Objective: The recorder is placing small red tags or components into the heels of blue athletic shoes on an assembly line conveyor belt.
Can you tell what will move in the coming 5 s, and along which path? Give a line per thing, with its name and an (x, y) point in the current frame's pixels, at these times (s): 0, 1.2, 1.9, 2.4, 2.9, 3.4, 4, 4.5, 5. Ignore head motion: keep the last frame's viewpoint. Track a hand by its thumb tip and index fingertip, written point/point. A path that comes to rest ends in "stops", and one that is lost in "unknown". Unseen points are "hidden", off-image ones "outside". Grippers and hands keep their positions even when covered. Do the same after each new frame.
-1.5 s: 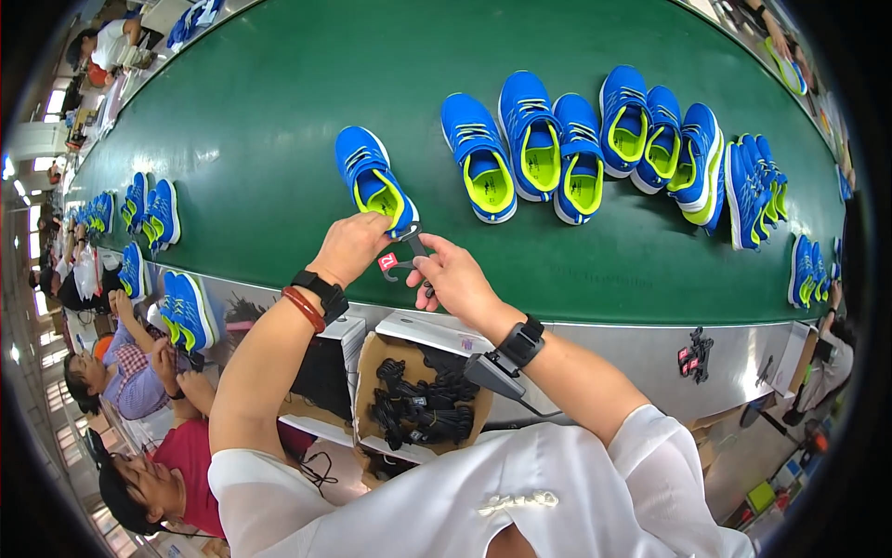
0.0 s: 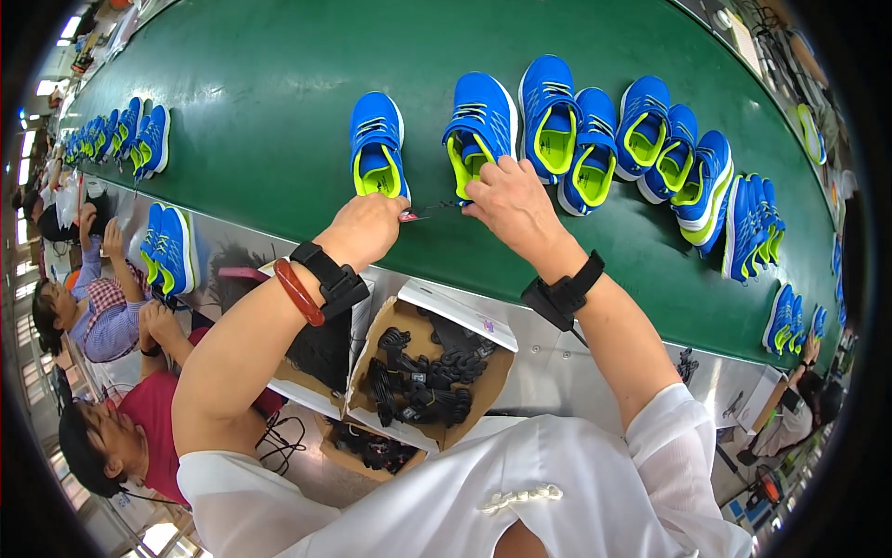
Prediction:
blue athletic shoe: (378, 148) (382, 154) (388, 167) (388, 167) (388, 167) (388, 167) hidden hidden hidden
black shoe hanger with red tag: (429, 211) (406, 232) (419, 242) (430, 250) (430, 250) (430, 250) hidden hidden hidden
pair of blue athletic shoes: (569, 133) (569, 133) (557, 123) (670, 261) (595, 395) (615, 418) (615, 418) hidden hidden
pair of blue athletic shoes: (658, 137) (658, 137) (646, 126) (654, 352) (636, 390) (639, 393) (639, 393) (639, 393) hidden
pair of blue athletic shoes: (705, 188) (705, 188) (705, 188) (705, 188) (705, 188) (705, 188) (633, 145) (634, 127) (667, 171)
left hand: (387, 218)/(404, 210) (365, 230)/(397, 215) (544, 194)/(537, 167) (615, 343)/(625, 307) (570, 450)/(573, 438) (633, 200)/(613, 180) (595, 122)/(580, 91) (595, 145)/(563, 104) (636, 189)/(603, 155)
right hand: (470, 212)/(478, 200) (459, 217)/(458, 204) (614, 155)/(629, 142) (624, 424)/(637, 411) (627, 452)/(630, 435) (748, 365)/(755, 354) (784, 401)/(783, 402) unknown

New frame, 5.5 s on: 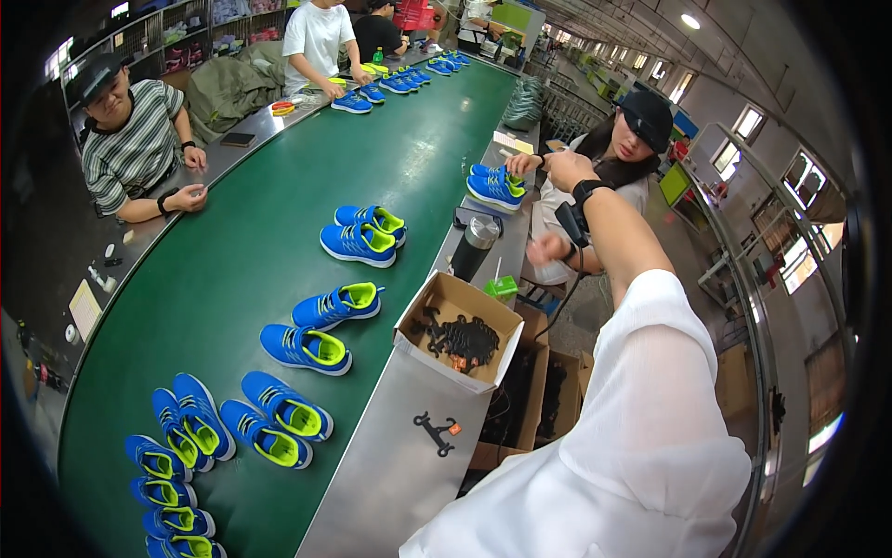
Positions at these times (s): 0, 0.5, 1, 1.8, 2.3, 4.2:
right hand: (552, 172)/(554, 171) (547, 176)/(551, 175) (527, 184)/(531, 181) (516, 195)/(524, 196) (521, 213)/(526, 211) (513, 218)/(515, 216)

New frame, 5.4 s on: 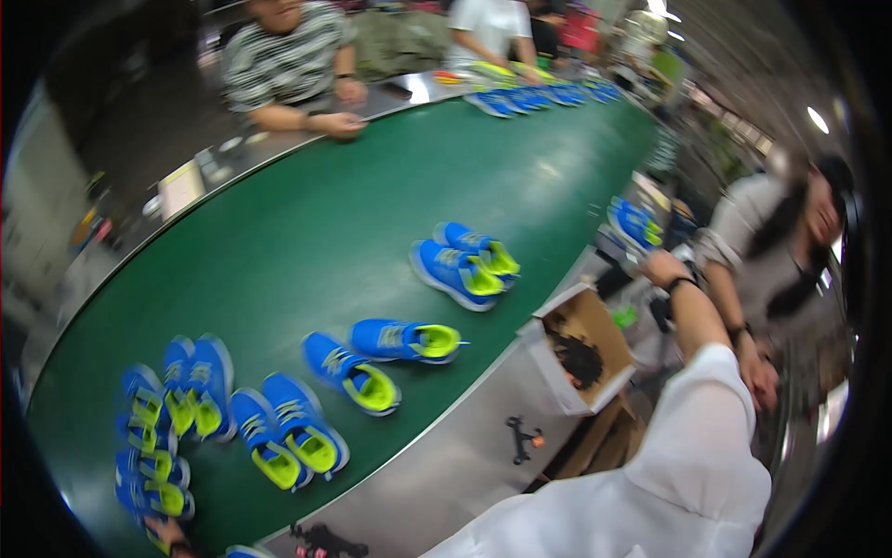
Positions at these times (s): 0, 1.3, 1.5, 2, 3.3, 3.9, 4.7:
pair of blue athletic shoes: (137, 511) (156, 519) (150, 525) (154, 532) hidden hidden outside
left hand: (159, 508)/(133, 504) (172, 509)/(143, 511) (173, 520)/(151, 519) (190, 516)/(172, 509) (335, 544)/(319, 524) (358, 534)/(345, 513) (402, 534)/(391, 516)
right hand: (636, 268)/(645, 269) (674, 261)/(674, 244) (658, 256)/(661, 239) (647, 263)/(652, 272) (646, 262)/(644, 263) (650, 281)/(650, 281) (650, 284)/(655, 282)

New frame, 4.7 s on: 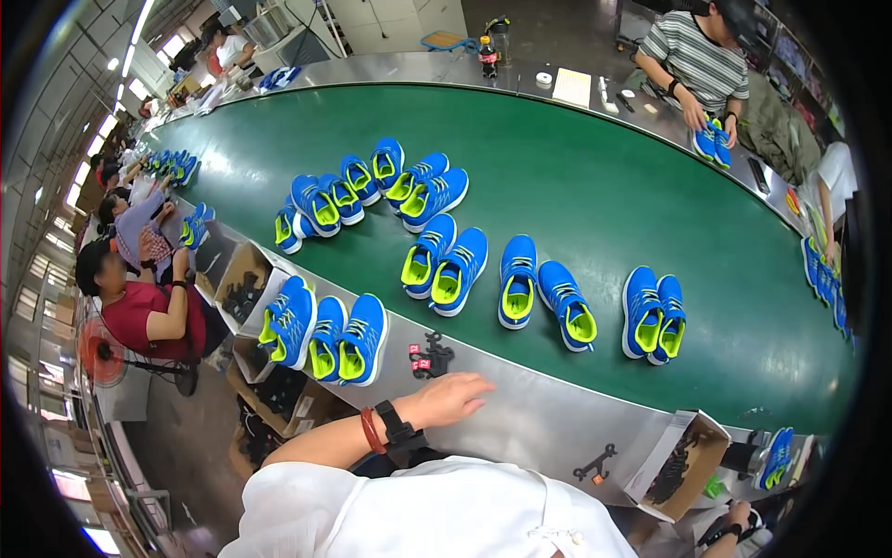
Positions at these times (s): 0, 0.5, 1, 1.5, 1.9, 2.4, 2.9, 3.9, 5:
left hand: (479, 404)/(492, 388) (484, 414)/(497, 400) (502, 441)/(515, 429) (506, 450)/(517, 440) (510, 450)/(522, 440) (509, 447)/(520, 439) (515, 442)/(523, 435) (439, 386)/(450, 383) (286, 234)/(282, 218)
right hand: (734, 501)/(736, 505) (733, 499)/(731, 503) (722, 510)/(718, 514) (719, 508)/(716, 512) (712, 525)/(716, 523) (711, 534)/(718, 524) (708, 517)/(715, 505) (674, 457)/(674, 462) (376, 205)/(375, 191)

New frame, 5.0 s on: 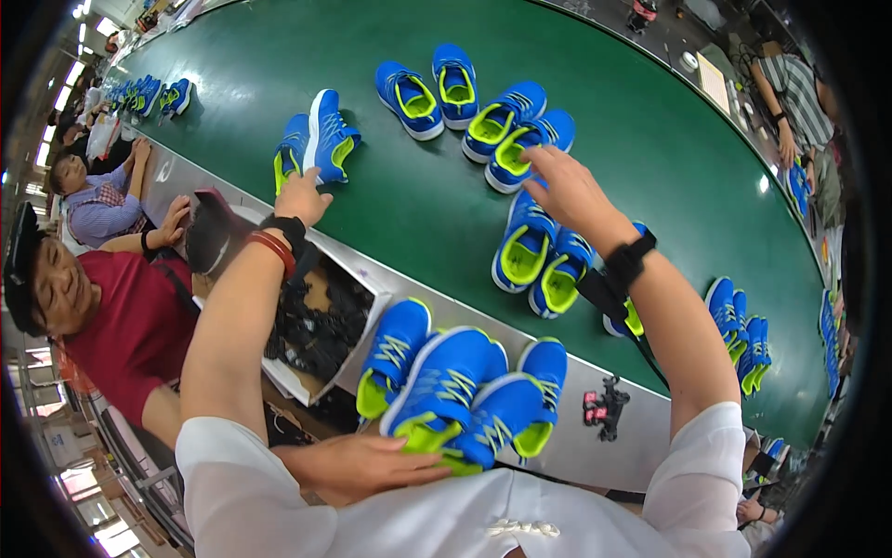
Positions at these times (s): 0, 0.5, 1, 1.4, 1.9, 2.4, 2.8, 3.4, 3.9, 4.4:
pair of blue athletic shoes: (315, 144) (315, 144) (300, 132) (297, 88) (725, 414) (689, 434) (681, 427) (690, 430) stops
pair of blue athletic shoes: (431, 93) (425, 93) (408, 83) (590, 282) (704, 439) (706, 447) (709, 442) stops
pair of blue athletic shoes: (517, 135) (517, 135) (517, 135) (517, 135) (517, 135) (517, 135) (517, 135) (517, 135) (459, 108) (571, 98)
pair of blue athletic shoes: (544, 254) (544, 254) (544, 254) (544, 254) (544, 254) (544, 254) (544, 254) (544, 254) (482, 212) (695, 254)
left hand: (326, 197)/(316, 170) (330, 215)/(336, 165) (299, 176)/(301, 138) (281, 119)/(280, 86) (650, 453)/(698, 438) (670, 470)/(684, 464) (665, 463)/(663, 461) (408, 170)/(429, 130) (416, 152)/(424, 129) (489, 133)/(481, 99)
right hand: (528, 186)/(526, 160) (434, 143)/(427, 110) (403, 73)/(420, 57) (597, 385)/(620, 350) (670, 470)/(688, 460) (668, 477)/(684, 463) (691, 479)/(709, 462) (539, 316)/(538, 276) (443, 260)/(442, 247) (731, 277)/(693, 258)

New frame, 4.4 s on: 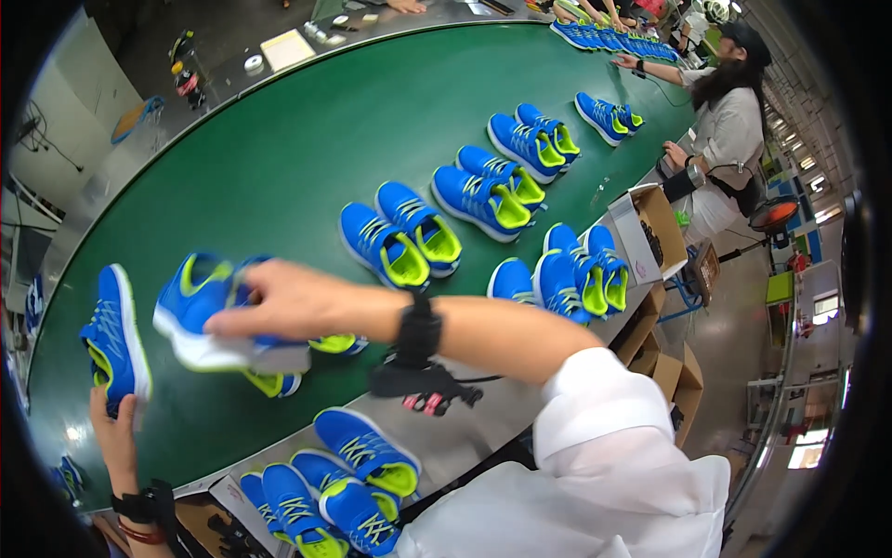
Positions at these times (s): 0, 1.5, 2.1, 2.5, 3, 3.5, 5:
pair of blue athletic shoes: (116, 339) (283, 260) (327, 273) (298, 276) (317, 274) stops
pair of blue athletic shoes: (230, 314) (365, 256) (377, 223) stops
blue athletic shoe: (273, 378) (273, 378) (273, 378) (273, 378) (204, 400) (185, 405) (167, 430)
blue athletic shoe: (334, 342) (334, 342) (334, 342) (334, 342) (334, 342) (334, 342) (209, 373)
black shoe hanger with red tag: hidden hidden (448, 391) (435, 391) (296, 419) (265, 434) (233, 434)
left hand: (127, 398)/(113, 383) (315, 303)/(290, 293) (386, 305)/(365, 302) (360, 315)/(335, 294) (245, 426)/(241, 411) (254, 418)/(250, 416) (233, 443)/(238, 438)
right hand: (216, 329)/(237, 314) (387, 317)/(385, 292) (468, 402)/(471, 376) (451, 394)/(458, 378) (304, 412)/(311, 407) (273, 430)/(282, 436) (252, 427)/(249, 407)

